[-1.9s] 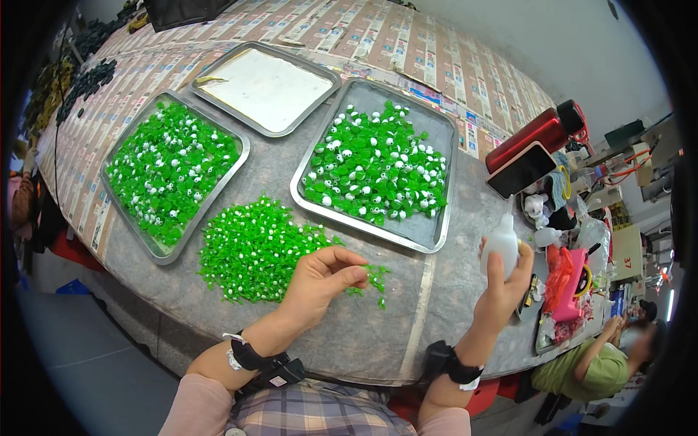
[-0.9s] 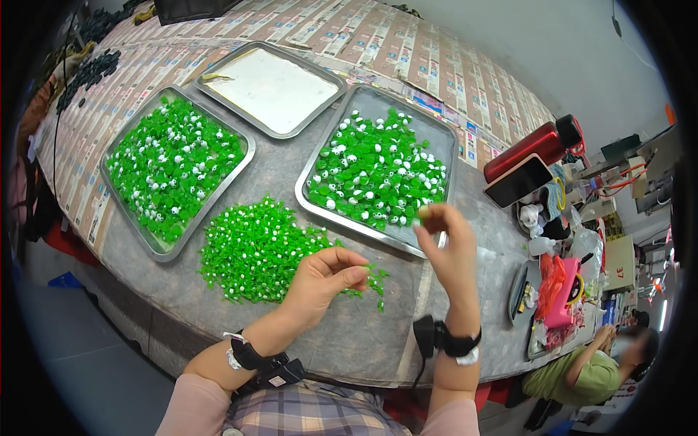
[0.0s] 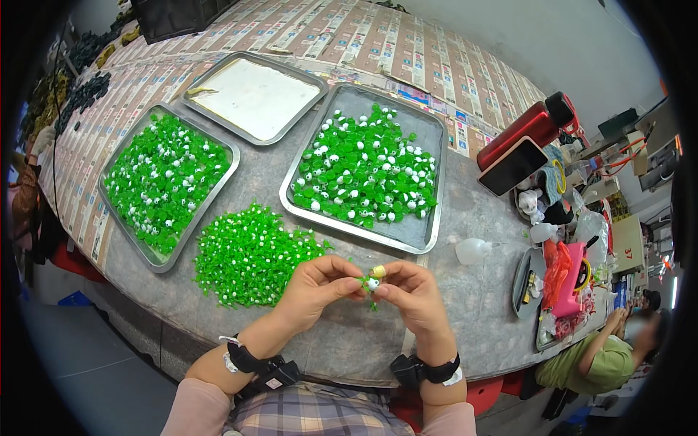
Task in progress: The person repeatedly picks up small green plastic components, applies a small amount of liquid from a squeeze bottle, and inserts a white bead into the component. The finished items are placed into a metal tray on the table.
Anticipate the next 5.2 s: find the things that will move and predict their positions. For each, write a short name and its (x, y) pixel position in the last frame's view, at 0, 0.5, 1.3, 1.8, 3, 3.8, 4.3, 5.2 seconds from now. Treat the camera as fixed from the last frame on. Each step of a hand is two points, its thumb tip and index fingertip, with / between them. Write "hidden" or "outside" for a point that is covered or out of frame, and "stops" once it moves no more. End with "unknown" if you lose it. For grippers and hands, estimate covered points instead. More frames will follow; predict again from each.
translucent white squeeze bottle: (472, 252) (472, 252) (472, 252) (472, 252) (472, 277) (435, 298) (448, 299) (485, 237)
small green plastic component: (363, 281) (362, 275) (350, 266) hidden hidden hidden hidden hidden
white bead with green leaf: (373, 283) (371, 277) (358, 266) hidden hidden hidden hidden hidden
small green plastic component: hidden hidden hidden (375, 271) (355, 272) (357, 275) (359, 274) (355, 268)
left hand: (354, 281)/(358, 275) (354, 276)/(358, 272) (339, 266)/(339, 263) (294, 229)/(302, 218) (345, 271)/(353, 265) (347, 274)/(352, 275) (349, 276)/(353, 272) (346, 269)/(347, 262)
right hand: (378, 288)/(376, 272) (376, 285)/(380, 269) (389, 267)/(384, 256) (384, 276)/(389, 267) (465, 296)/(485, 266) (413, 315)/(452, 278) (449, 319)/(463, 287) (479, 245)/(491, 229)

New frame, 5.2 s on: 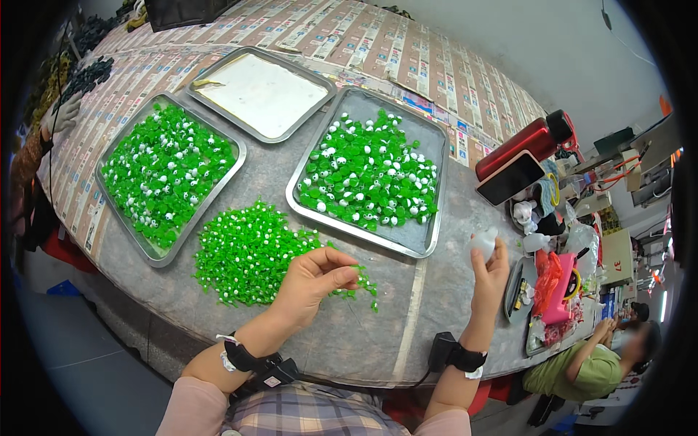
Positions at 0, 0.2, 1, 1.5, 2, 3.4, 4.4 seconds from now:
translucent white squeeze bottle: (483, 244) (469, 258) stops
white bead with green leaf: hidden hidden (389, 270) (372, 283) (375, 280) hidden hidden
left hand: (352, 271)/(352, 264) (351, 271)/(351, 265) (355, 280)/(359, 275) (354, 278)/(356, 273) (356, 277)/(359, 274) (180, 186)/(197, 172) (350, 261)/(362, 259)
right hand: (476, 252)/(488, 237) (481, 257)/(498, 246) (398, 268)/(402, 253) (374, 293)/(375, 275) (379, 287)/(385, 271) (378, 283)/(381, 272) (512, 265)/(511, 259)

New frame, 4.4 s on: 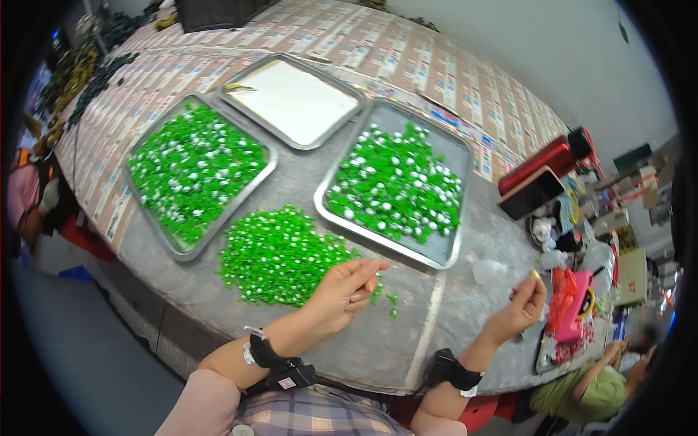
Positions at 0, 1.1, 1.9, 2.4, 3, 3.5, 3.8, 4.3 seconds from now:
translucent white squeeze bottle: (489, 271) (489, 271) (489, 271) (489, 271) (497, 271) (486, 313) (466, 318) (470, 317)
small green plastic component: hidden hidden (382, 294) (401, 289) (392, 282) (397, 283) stops
left hand: (374, 269)/(385, 268) (401, 296)/(404, 247) (385, 309)/(396, 251) (395, 288)/(403, 279) (386, 281)/(395, 273) (387, 284)/(389, 281) stops
right hand: (529, 281)/(529, 275) (398, 293)/(396, 282) (396, 300)/(399, 291) (408, 296)/(413, 291) (488, 273)/(504, 260) (474, 329)/(504, 296) (447, 331)/(481, 305) (457, 326)/(483, 303)

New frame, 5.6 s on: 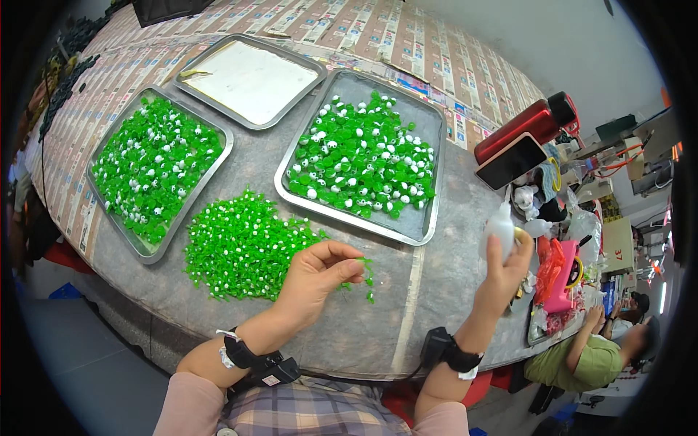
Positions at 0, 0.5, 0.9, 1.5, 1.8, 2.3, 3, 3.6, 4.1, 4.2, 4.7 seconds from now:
translucent white squeeze bottle: (499, 234) (477, 243) stops
white bead with green leaf: hidden hidden (404, 213) (375, 271) (385, 266) (377, 268) (379, 272) hidden hidden hidden hidden
left hand: (357, 262)/(360, 257) (352, 261)/(356, 253) (354, 260)/(357, 254) (358, 268)/(360, 262) (359, 266)/(359, 261) (364, 272)/(363, 267) (367, 280)/(363, 274) (160, 182)/(163, 172) (126, 176)/(118, 156) (158, 186)/(152, 161) (365, 300)/(368, 294)
right hand: (495, 239)/(508, 230) (472, 231)/(488, 219) (404, 221)/(409, 209) (380, 278)/(383, 261) (388, 276)/(392, 257) (382, 277)/(385, 260) (390, 278)/(387, 252) unknown

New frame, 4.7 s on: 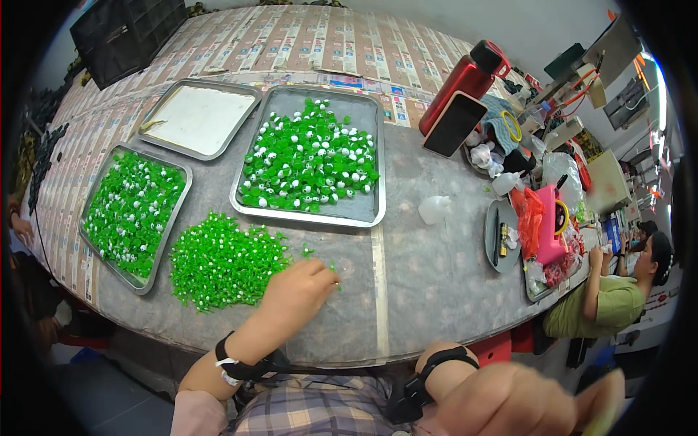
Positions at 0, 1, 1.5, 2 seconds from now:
translucent white squeeze bottle: (434, 209) (449, 216) (390, 272) (376, 267)
small green plastic component: (337, 286) (323, 268) (322, 265) hidden
left hand: (331, 287)/(332, 281) (316, 271)/(320, 263) (312, 266)/(315, 264) unknown

